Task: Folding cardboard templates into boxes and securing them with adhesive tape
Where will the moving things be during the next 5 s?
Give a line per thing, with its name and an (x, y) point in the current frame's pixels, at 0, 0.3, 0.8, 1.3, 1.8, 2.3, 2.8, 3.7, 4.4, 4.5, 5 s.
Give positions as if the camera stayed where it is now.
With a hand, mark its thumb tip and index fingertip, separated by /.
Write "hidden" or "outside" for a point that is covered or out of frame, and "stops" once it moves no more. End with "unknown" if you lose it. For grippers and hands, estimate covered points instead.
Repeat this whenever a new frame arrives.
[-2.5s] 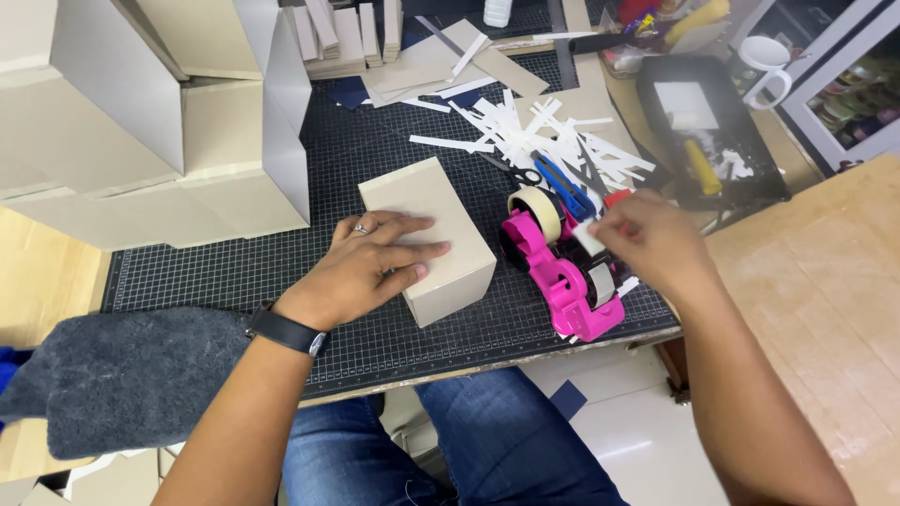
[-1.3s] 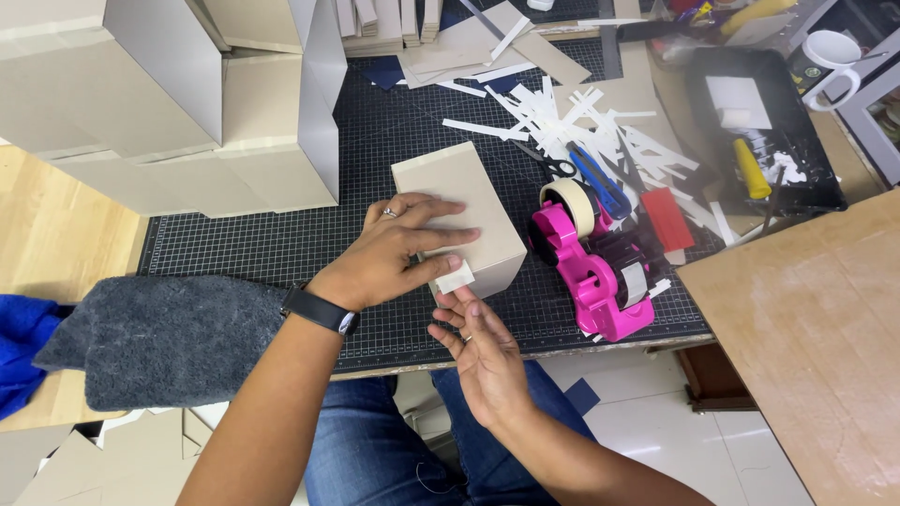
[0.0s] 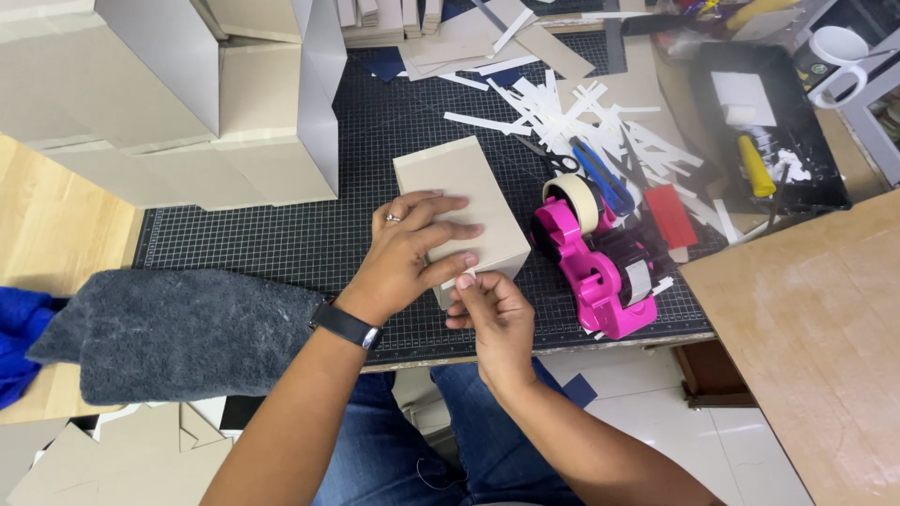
piece of masking tape: (637, 281) (637, 281) (637, 281) (637, 281) (637, 281) (637, 281) (638, 283) (524, 240) stops
left hand: (474, 261)/(480, 234) (470, 258)/(479, 237) (468, 268)/(481, 238) (478, 287)/(479, 236) (481, 289)/(480, 236) (443, 188)/(433, 149) (473, 224)/(503, 219) (510, 226)/(512, 224) (524, 229)/(516, 224) stops
right hand: (461, 279)/(460, 286) (462, 279)/(462, 287) (462, 279)/(463, 287) (508, 310)/(513, 309) (674, 242)/(695, 238) (666, 248)/(680, 239) (645, 280)/(651, 271) (541, 255)/(534, 249) stops

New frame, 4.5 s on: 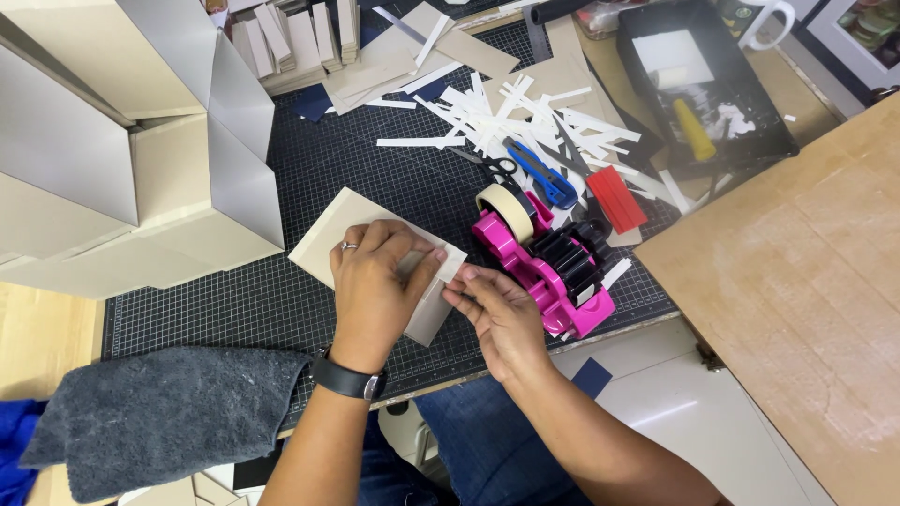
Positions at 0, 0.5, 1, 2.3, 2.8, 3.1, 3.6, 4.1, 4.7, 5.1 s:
beige cardboard box: (380, 261) (380, 262) (377, 266) (374, 264) (377, 269) (375, 279) stops
piece of masking tape: hidden hidden hidden hidden hidden hidden hidden (573, 277) (573, 283) (499, 279)
left hand: (440, 256)/(432, 251) (441, 258)/(431, 255) (450, 262)/(431, 260) (451, 287)/(434, 258) (454, 294)/(435, 259) (406, 289)/(412, 275) (417, 298)/(414, 276) (412, 294)/(415, 277) (407, 286)/(414, 275) (402, 279)/(410, 276)
right hand: (469, 275)/(460, 267) (469, 274)/(460, 270) (473, 268)/(460, 270) (452, 263)/(452, 249) (622, 241)/(626, 222) (595, 229)/(581, 219) (567, 217)/(568, 228) (567, 227)/(565, 232) (577, 267)/(587, 262) (517, 290)/(513, 289)

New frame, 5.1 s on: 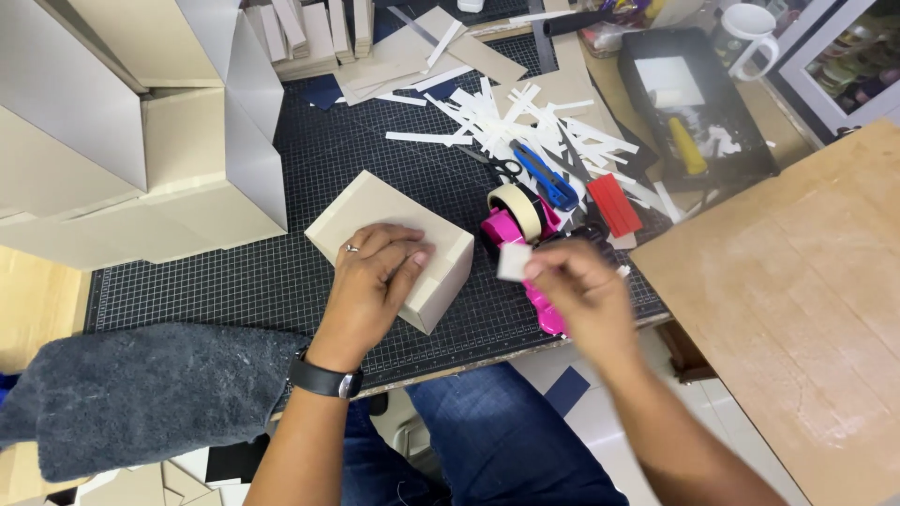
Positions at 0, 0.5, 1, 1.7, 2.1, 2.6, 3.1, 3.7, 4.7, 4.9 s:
beige cardboard box: (392, 249) (391, 247) (392, 246) (392, 245) (394, 241) (391, 244) (392, 245) (389, 245) (397, 255) (390, 278)
red plastic scraper: (613, 205) (613, 205) (613, 205) (613, 205) (613, 205) (608, 198) (638, 170) (420, 286) (480, 334) (491, 300)
piece of masking tape: (515, 261) (448, 270) (447, 271) (448, 273) hidden hidden hidden hidden hidden hidden
left hand: (424, 254)/(430, 252) (426, 256)/(431, 252) (433, 264)/(433, 250) (439, 258)/(434, 255) (457, 267)/(438, 256) (457, 273)/(436, 257) (462, 281)/(436, 253) (437, 326)/(404, 237) (414, 287)/(460, 198) (407, 312)/(432, 267)
right hand: (532, 272)/(528, 271) (466, 286)/(456, 274) (464, 286)/(455, 275) (472, 286)/(459, 276) (483, 281)/(457, 275) (607, 204)/(633, 185) (636, 180)/(651, 168) (424, 306)/(427, 288) (487, 346)/(482, 313) (498, 311)/(494, 292)

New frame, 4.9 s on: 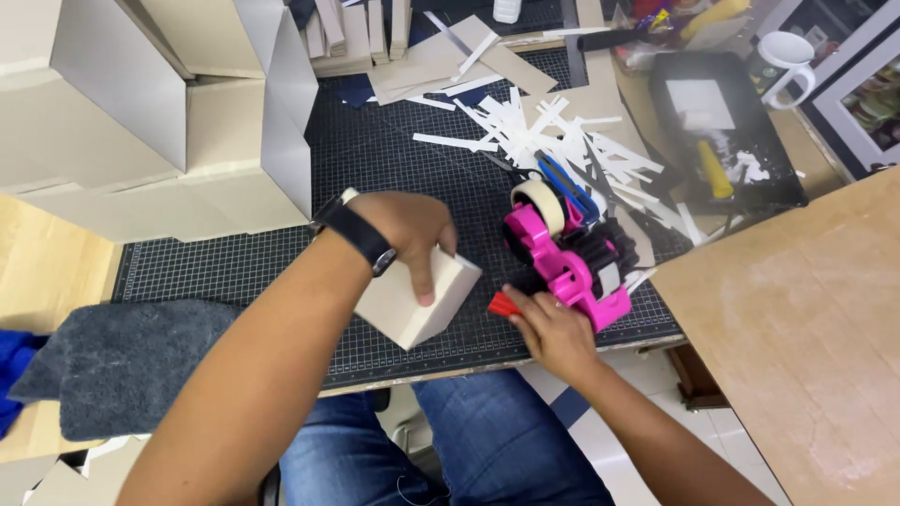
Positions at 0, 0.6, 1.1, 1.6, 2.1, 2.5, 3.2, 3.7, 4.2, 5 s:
beige cardboard box: (411, 274) (418, 248) (415, 251) (417, 252) (413, 252) (419, 254) (424, 285) (412, 160) (218, 62) (244, 102)
pink tape dispenser: (568, 259) (576, 238) stops
red plastic scraper: (506, 305) (485, 297) (461, 285) (516, 242) (546, 227) (676, 238) (657, 268) stops
left hand: (424, 309)/(451, 267) (457, 316)/(457, 302) (458, 312)/(461, 311) (458, 318)/(458, 320) (452, 319)/(451, 326) (444, 336)/(445, 334) (416, 351)/(419, 343) (250, 394)/(215, 360) outside/(121, 495) outside
right hand: (512, 317)/(510, 298) (479, 313)/(476, 267) (459, 302)/(455, 258) (516, 258)/(514, 218) (538, 238)/(548, 204) (674, 249)/(696, 217) (451, 359)/(435, 319) (452, 232)/(445, 203) (240, 114)/(234, 106) (367, 140)/(372, 143)

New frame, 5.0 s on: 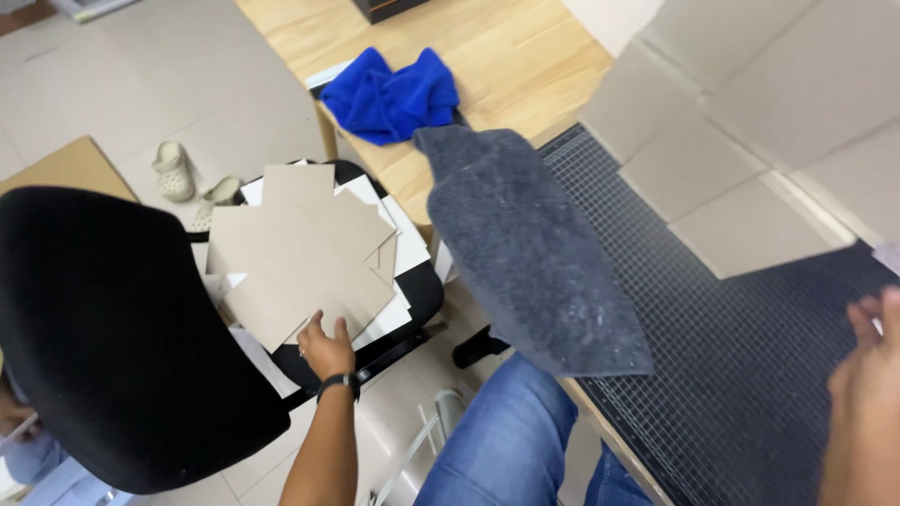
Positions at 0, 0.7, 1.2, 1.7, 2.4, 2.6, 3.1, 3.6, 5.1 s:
cross-shaped cardboard template: (295, 260) (292, 266) (326, 312) (397, 354) (598, 389) stops
left hand: (334, 324)/(318, 314) (361, 313)/(321, 333) (334, 336)/(326, 340) (488, 499)/(479, 464) outside outside outside outside outside
right hand: (896, 303)/(877, 301) (781, 418)/(814, 399) (607, 407)/(620, 374) (720, 466)/(735, 325) outside outside outside outside outside

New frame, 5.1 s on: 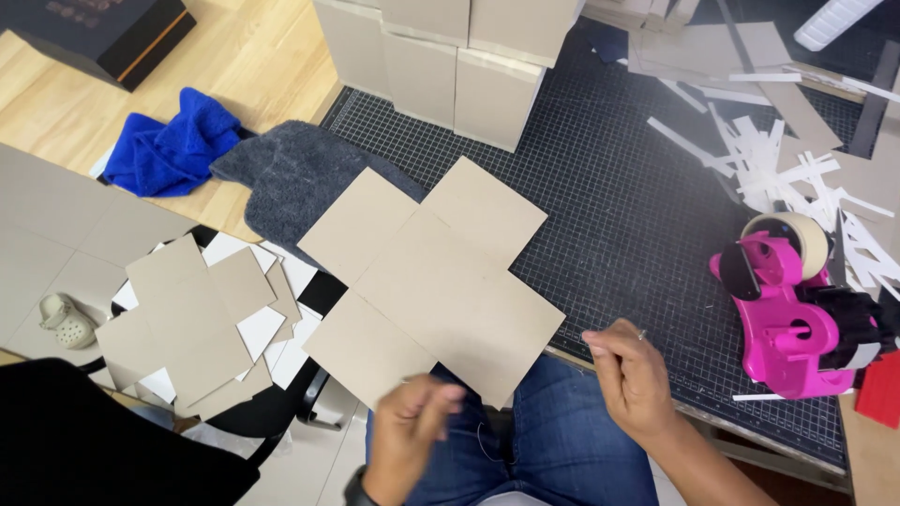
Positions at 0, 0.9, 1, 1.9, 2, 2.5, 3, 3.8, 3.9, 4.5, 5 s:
cross-shaped cardboard template: (429, 281) (417, 283) (415, 283) (430, 281) (436, 274) (615, 227) (665, 209) (644, 260) (624, 264) (607, 255) (613, 257)
left hand: (454, 392)/(462, 400) (284, 371)/(292, 367) (295, 370)/(300, 377) (337, 317)/(302, 278) (340, 306)/(288, 263) (464, 221)/(455, 214) (573, 191)/(573, 156) (704, 203)/(760, 168) (696, 238)/(688, 248) (644, 321)/(722, 282) (680, 320)/(718, 283)
right hand: (597, 347)/(585, 336) (519, 359)/(525, 323) (506, 371)/(514, 330) (527, 346)/(502, 323) (545, 334)/(521, 309) (804, 257)/(815, 235) (756, 272)/(758, 271) (671, 315)/(698, 281) (667, 315)/(701, 284) (628, 331)/(697, 295) outside

